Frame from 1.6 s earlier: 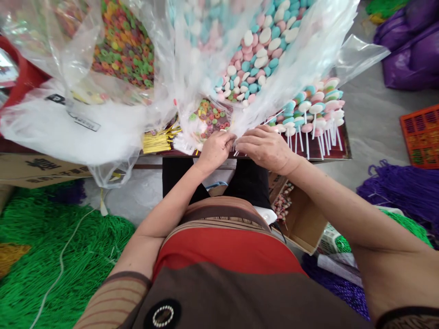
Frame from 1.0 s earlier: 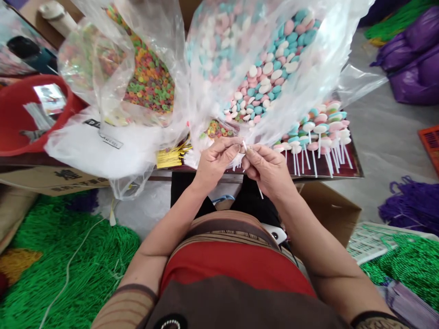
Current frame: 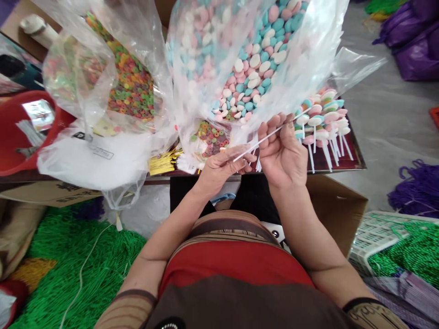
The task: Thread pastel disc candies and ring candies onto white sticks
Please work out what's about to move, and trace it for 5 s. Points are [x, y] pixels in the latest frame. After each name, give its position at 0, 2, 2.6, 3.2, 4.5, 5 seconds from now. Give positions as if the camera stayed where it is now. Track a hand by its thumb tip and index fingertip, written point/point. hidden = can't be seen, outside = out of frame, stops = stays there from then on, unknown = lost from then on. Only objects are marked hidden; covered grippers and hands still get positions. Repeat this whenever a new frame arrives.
white stick: [272, 133] [240, 105] [242, 114] [258, 140] [243, 170] [244, 169]
white disc candy: hidden hidden [215, 119] [234, 145] [230, 149] [235, 153]
white disc candy: hidden hidden [231, 124] [237, 140] [231, 153] [236, 157]
right hand: [279, 127]/[260, 117] [243, 106]/[239, 109] [230, 121]/[230, 125] [235, 141]/[236, 138] [245, 177]/[231, 176] [239, 168]/[234, 174]

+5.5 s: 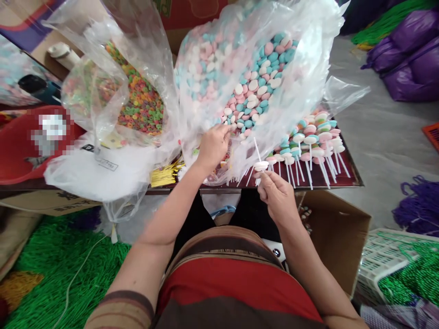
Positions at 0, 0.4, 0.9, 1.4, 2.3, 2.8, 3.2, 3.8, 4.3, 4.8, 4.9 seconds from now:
white stick: [261, 162] [266, 159] [261, 160] [263, 160] [247, 166] [247, 172] [243, 166] [243, 171] [246, 172] [266, 161] [266, 160]
white disc candy: [261, 164] [267, 163] [262, 164] [264, 164] [250, 168] [250, 175] [246, 170] [245, 173] [246, 172] [266, 162] [266, 161]
white disc candy: [261, 168] [267, 167] [262, 168] [264, 169] [252, 172] [252, 179] [247, 174] [246, 177] [247, 175] [266, 165] [265, 165]
green ring candy: hidden hidden hidden hidden [231, 145] [232, 153] [235, 154] [235, 160] [242, 164] [266, 156] [266, 156]
left hand: [230, 133]/[234, 133] [227, 131]/[229, 131] [226, 132]/[229, 132] [230, 133]/[234, 135] [233, 147]/[235, 146] [230, 155]/[234, 155] [234, 147]/[228, 141] [233, 149]/[230, 148] [243, 159]/[237, 147] [232, 133]/[239, 130] [223, 126]/[232, 123]
right hand: [260, 172]/[253, 179] [266, 169]/[258, 176] [262, 171]/[255, 178] [263, 171]/[256, 177] [252, 177]/[245, 184] [252, 184]/[247, 191] [247, 178]/[242, 184] [246, 183]/[243, 190] [245, 178]/[240, 186] [261, 167]/[255, 174] [261, 167]/[256, 175]

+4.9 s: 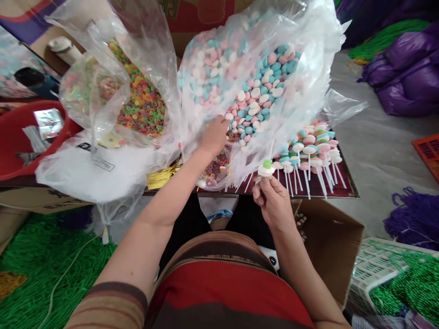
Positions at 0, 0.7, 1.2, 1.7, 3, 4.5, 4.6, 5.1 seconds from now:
white stick: [266, 168] [268, 157] [260, 154] [253, 153] [242, 186] [258, 179] [257, 179] [240, 184]
white disc candy: [266, 169] [267, 160] [260, 155] [253, 156] [244, 189] [259, 181] [257, 181] [241, 187]
white disc candy: [265, 173] [267, 163] [261, 159] [253, 160] [244, 192] [259, 185] [258, 185] [243, 189]
green ring candy: [267, 164] [268, 153] [261, 148] [252, 149] [240, 182] [258, 176] [257, 176] [238, 182]
blue disc candy: hidden [235, 141] [246, 169] [241, 165] [233, 163] [257, 171] [256, 170] [236, 178]
pink disc candy: hidden [236, 136] [240, 163] [240, 168] [231, 161] [257, 167] [256, 166] [234, 174]
left hand: [224, 130]/[233, 127] [239, 139]/[235, 133] [242, 162]/[235, 161] [249, 168]/[236, 166] [236, 166]/[231, 160] [217, 161]/[217, 166] [216, 160]/[217, 165] [225, 160]/[225, 161]
right hand: [262, 175]/[255, 181] [259, 168]/[253, 169] [247, 165]/[251, 169] [245, 166]/[245, 171] [246, 200]/[236, 201] [255, 188]/[250, 194] [254, 188]/[248, 194] [242, 195]/[234, 200]

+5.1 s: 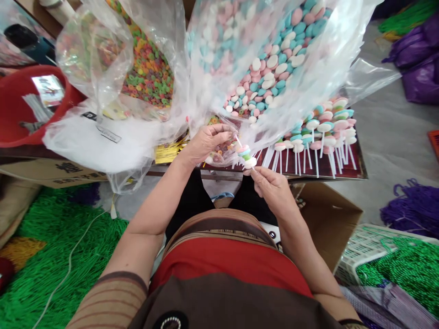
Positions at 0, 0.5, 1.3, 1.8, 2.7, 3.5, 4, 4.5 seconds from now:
white stick: [248, 159] [249, 160] [250, 163] [251, 161] [250, 159] [280, 150] [273, 127] [274, 131]
white disc candy: [250, 162] [251, 162] [252, 165] [254, 163] [250, 159] [280, 152] [273, 130] [274, 133]
white disc candy: [251, 164] [252, 165] [254, 168] [255, 166] [251, 162] [279, 155] [273, 135] [273, 137]
green ring candy: [247, 157] [248, 158] [250, 161] [250, 160] [249, 155] [281, 147] [273, 124] [274, 127]
blue disc candy: [245, 153] [246, 154] [248, 157] [247, 156] [248, 152] [281, 143] [274, 118] [276, 121]
pink disc candy: [244, 149] [244, 150] [245, 153] [245, 152] [247, 149] [282, 139] [273, 114] [277, 116]
olive-green ring candy: [233, 135] [236, 138] [238, 139] [234, 139] [246, 144] [284, 133] [274, 107] [279, 110]
pale pink disc candy: hidden hidden hidden hidden hidden hidden [259, 140] [254, 149]
left hand: [235, 134]/[234, 135] [242, 137]/[236, 136] [247, 135]/[239, 140] [241, 127]/[232, 135] [257, 134]/[240, 146] [231, 111]/[230, 109] [264, 144]/[257, 142] [261, 147]/[252, 145]
right hand: [250, 169]/[241, 175] [251, 170]/[244, 176] [254, 173]/[246, 179] [256, 171]/[248, 177] [249, 163]/[250, 173] [279, 155]/[270, 163] [261, 136]/[259, 143] [259, 139]/[258, 145]

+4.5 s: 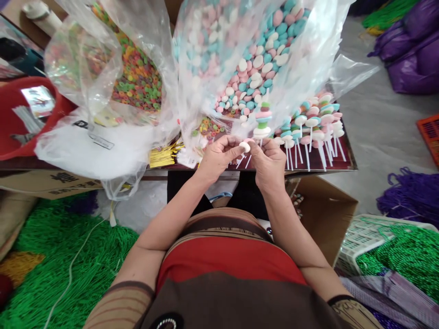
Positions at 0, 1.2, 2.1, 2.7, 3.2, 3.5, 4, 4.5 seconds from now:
white stick: [262, 129] [240, 162] [232, 157] [243, 160] [346, 124] [335, 126] [340, 128] [340, 128]
white disc candy: [262, 131] [241, 164] [232, 158] [244, 161] [346, 120] [335, 124] [339, 125] [339, 125]
white disc candy: [261, 135] [242, 168] [235, 161] [248, 163] [346, 124] [336, 128] hidden hidden
green ring candy: [262, 125] [239, 159] [232, 154] [241, 158] [347, 114] [334, 118] [338, 118] [338, 118]
blue disc candy: [263, 119] [237, 156] [231, 150] [237, 156] [348, 109] [334, 114] stops
pink disc candy: [263, 114] [236, 153] [231, 147] [238, 153] [350, 104] [335, 109] hidden hidden
olive-green ring candy: [265, 109] [231, 146] [230, 143] [238, 150] hidden hidden hidden hidden
pale pink disc candy: [244, 147] [226, 136] [226, 139] [230, 144] [347, 97] [334, 104] stops
left hand: [250, 145]/[243, 144] [226, 132]/[225, 132] [227, 145]/[227, 138] [239, 135]/[233, 136] [234, 138]/[231, 133] [226, 139]/[224, 136] [223, 141]/[224, 137] [226, 152]/[232, 149]
right hand: [248, 137]/[248, 143] [243, 172]/[234, 177] [233, 166]/[226, 175] [252, 165]/[245, 172] [349, 129]/[332, 132] [337, 131]/[330, 134] [283, 146]/[273, 145] [252, 162]/[246, 162]

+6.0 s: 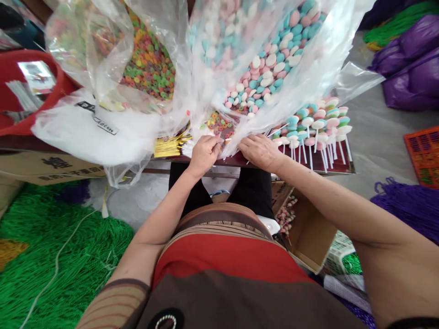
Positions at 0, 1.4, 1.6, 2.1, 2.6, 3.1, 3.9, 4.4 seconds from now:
white stick: hidden [251, 173] [248, 153] [253, 154] [259, 164] [255, 161] [268, 155] [264, 161]
left hand: [217, 143]/[223, 142] [245, 141]/[241, 144] [222, 116]/[222, 128] [234, 136]/[235, 135] [270, 137]/[263, 144] [259, 137]/[253, 146] [237, 95]/[242, 98] [234, 98]/[238, 87]
right hand: [240, 148]/[241, 150] [244, 142]/[240, 152] [252, 148]/[243, 144] [271, 138]/[255, 143] [262, 146]/[250, 158] [254, 146]/[244, 155] [268, 142]/[256, 145] [265, 142]/[248, 149]

